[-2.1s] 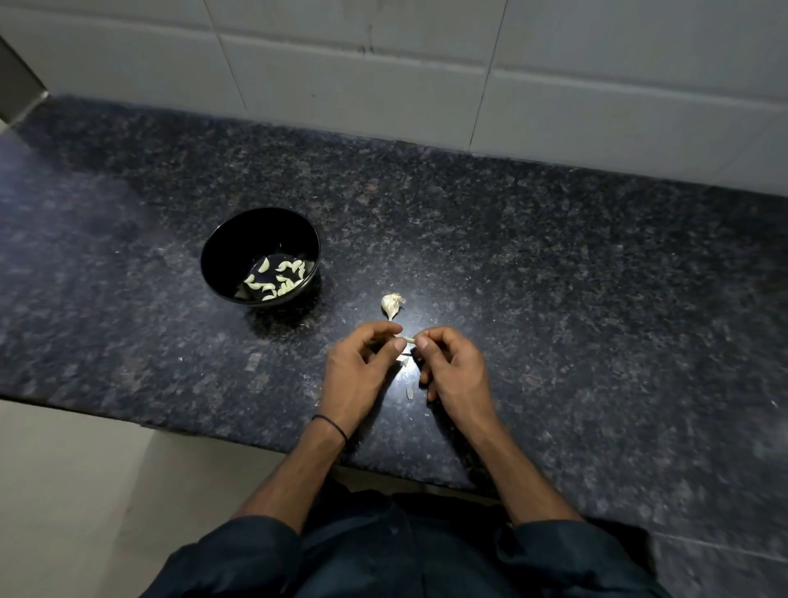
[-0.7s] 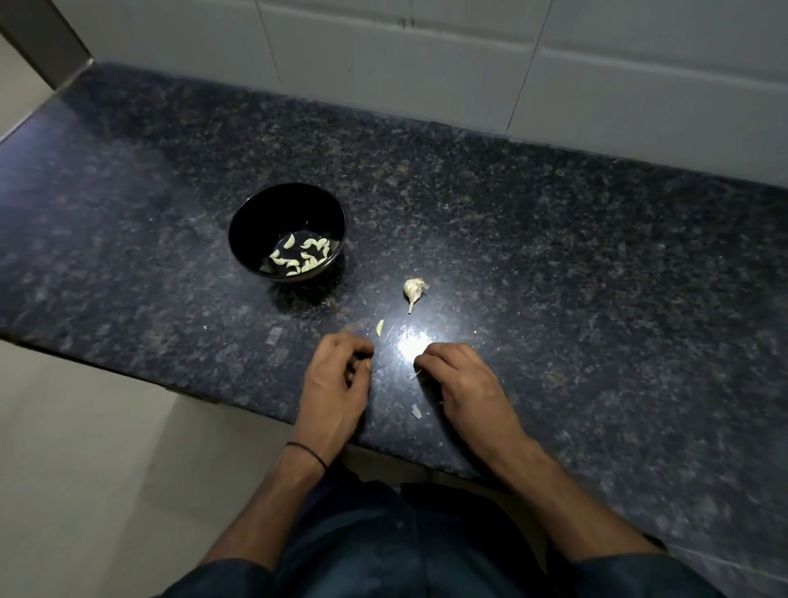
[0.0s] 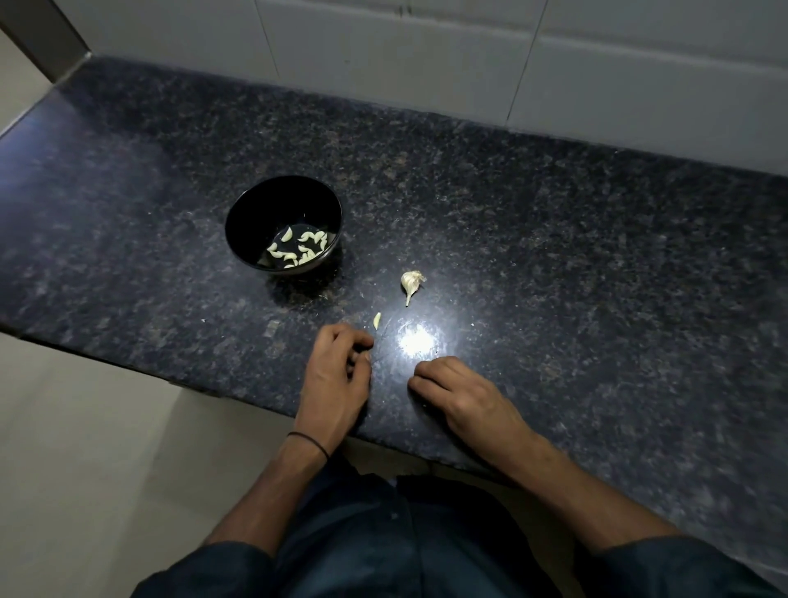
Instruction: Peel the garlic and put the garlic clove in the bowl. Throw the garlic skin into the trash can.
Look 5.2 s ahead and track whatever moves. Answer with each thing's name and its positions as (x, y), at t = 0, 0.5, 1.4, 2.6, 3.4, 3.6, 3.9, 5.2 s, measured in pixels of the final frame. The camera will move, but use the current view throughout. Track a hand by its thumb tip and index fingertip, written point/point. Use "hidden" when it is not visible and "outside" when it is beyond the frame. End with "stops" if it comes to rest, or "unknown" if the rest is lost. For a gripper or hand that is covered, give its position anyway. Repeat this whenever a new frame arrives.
papery garlic skin: hidden hidden (437, 504) outside outside hidden hidden hidden
left hand: (362, 352)/(371, 348) (362, 351)/(372, 347) (415, 440)/(425, 451) outside outside outside outside outside
right hand: (425, 386)/(413, 380) (445, 356)/(431, 358) (442, 498)/(452, 490) outside outside outside outside outside

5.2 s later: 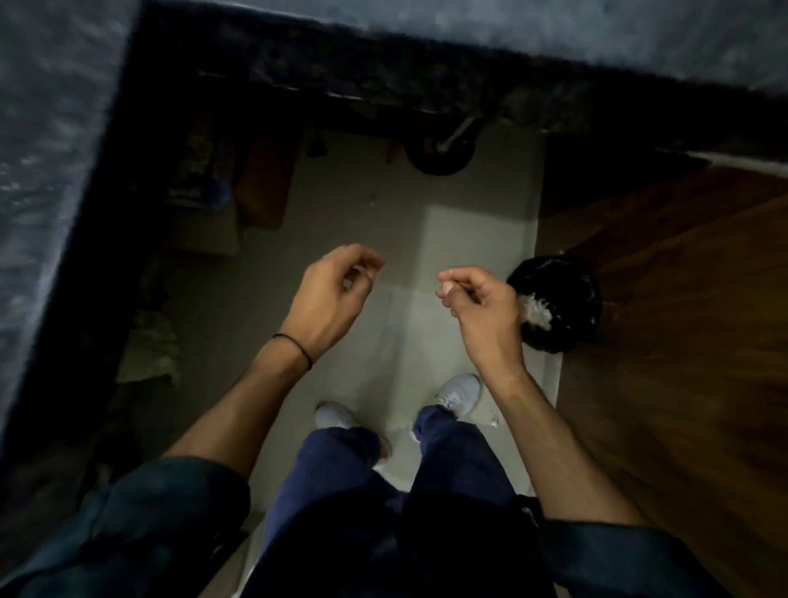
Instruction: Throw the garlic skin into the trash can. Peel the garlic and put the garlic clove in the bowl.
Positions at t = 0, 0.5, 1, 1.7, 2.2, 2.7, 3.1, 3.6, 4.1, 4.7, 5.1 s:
left hand: (368, 268)/(383, 263) outside outside outside outside outside outside outside outside outside outside
right hand: (448, 287)/(437, 278) (61, 266)/(33, 264) outside outside outside outside outside outside outside outside outside

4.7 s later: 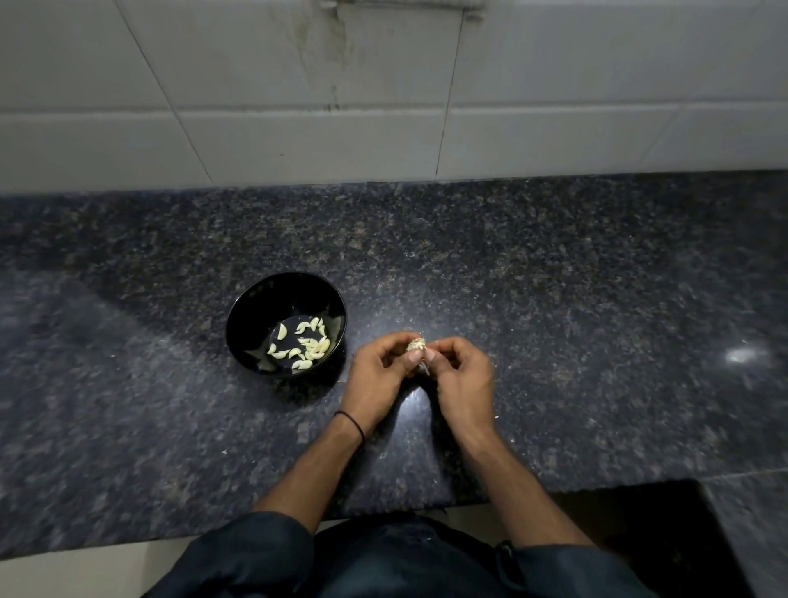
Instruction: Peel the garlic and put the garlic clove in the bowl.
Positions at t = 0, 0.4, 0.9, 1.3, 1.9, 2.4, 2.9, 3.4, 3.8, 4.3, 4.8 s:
garlic clove: hidden hidden (438, 346) (432, 357) (432, 357) (434, 359) (434, 359) (432, 361) (437, 361) (433, 361) (429, 353)
left hand: (418, 354)/(419, 339) (425, 354)/(428, 351) (412, 347)/(411, 332) (412, 339)/(407, 325) (424, 356)/(428, 359) (424, 357)/(429, 369) (420, 352)/(416, 363) (415, 357)/(416, 366) (427, 360)/(435, 371) (417, 360)/(421, 374) (415, 356)/(418, 366)
right hand: (429, 350)/(425, 351) (436, 350)/(428, 350) (447, 355)/(441, 353) (444, 347)/(440, 350) (441, 349)/(433, 355) (444, 353)/(439, 358) (448, 348)/(445, 363) (446, 351)/(442, 366) (452, 350)/(448, 362) (446, 349)/(441, 364) (444, 347)/(437, 359)

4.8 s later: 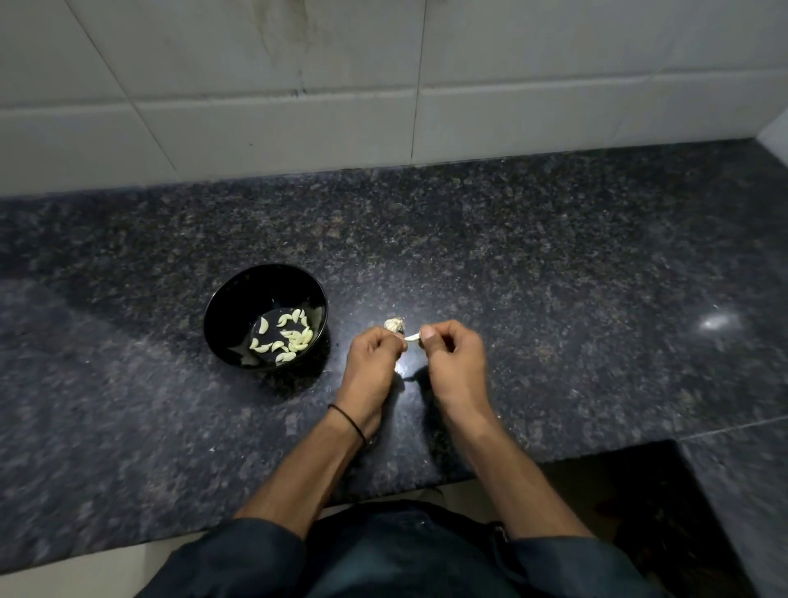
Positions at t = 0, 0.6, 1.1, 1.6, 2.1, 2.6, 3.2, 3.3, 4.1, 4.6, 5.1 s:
left hand: (399, 341)/(402, 349) (398, 340)/(398, 346) (407, 337)/(404, 343) (407, 334)/(408, 343) (404, 335)/(402, 340) (407, 332)/(412, 339) (403, 327)/(409, 334) (402, 327)/(408, 335) (407, 326)/(411, 330) (405, 328)/(408, 327) (405, 331)/(415, 334)

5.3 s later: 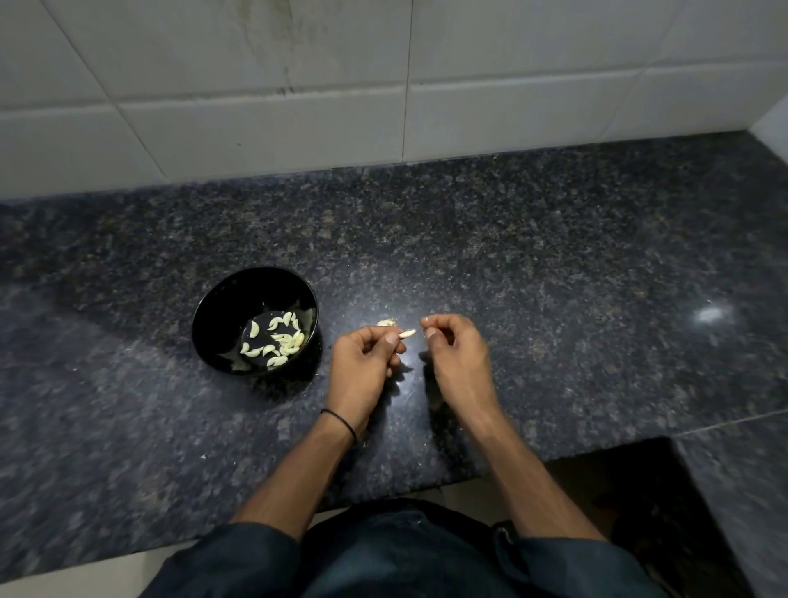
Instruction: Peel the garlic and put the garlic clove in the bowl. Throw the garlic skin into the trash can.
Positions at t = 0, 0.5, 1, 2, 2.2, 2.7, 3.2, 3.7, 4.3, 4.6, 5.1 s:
garlic clove: (406, 334) (411, 335) (413, 338) (419, 341) (420, 341) (409, 350) (366, 363) stops
papery garlic skin: hidden hidden hidden (407, 356) (407, 359) (408, 365) (409, 359) (408, 366) (408, 375) (440, 409) (503, 476)
left hand: (393, 334)/(402, 334) (400, 335)/(402, 336) (399, 338)/(402, 346) (403, 356)/(408, 343) (405, 363)/(409, 346) (399, 352)/(404, 350) (362, 364)/(363, 367) (353, 373)/(355, 370) (339, 394)/(344, 382) (346, 404)/(346, 384) (372, 395)/(376, 383)
right hand: (432, 325)/(422, 323) (423, 327)/(419, 339) (425, 330)/(421, 340) (431, 333)/(423, 346) (432, 335)/(424, 348) (420, 339)/(413, 354) (419, 351)/(411, 348) (410, 367)/(409, 372) (419, 370)/(412, 376) (390, 364)/(389, 362) (465, 378)/(453, 383)

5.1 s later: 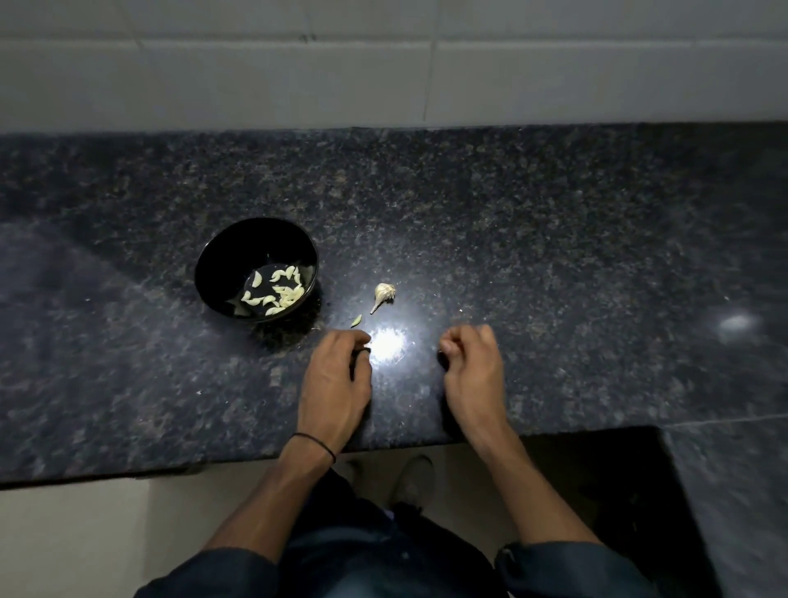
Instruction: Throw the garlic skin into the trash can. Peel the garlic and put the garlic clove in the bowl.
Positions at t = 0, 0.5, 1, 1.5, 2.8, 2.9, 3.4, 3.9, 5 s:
papery garlic skin: (481, 442) (547, 526) outside outside hidden hidden hidden hidden hidden
left hand: (362, 353)/(368, 342) (490, 464)/(505, 466) outside outside outside outside outside outside (362, 327)/(360, 317)
right hand: (457, 347)/(443, 349) (549, 516)/(543, 511) outside outside outside outside outside outside (426, 298)/(418, 301)

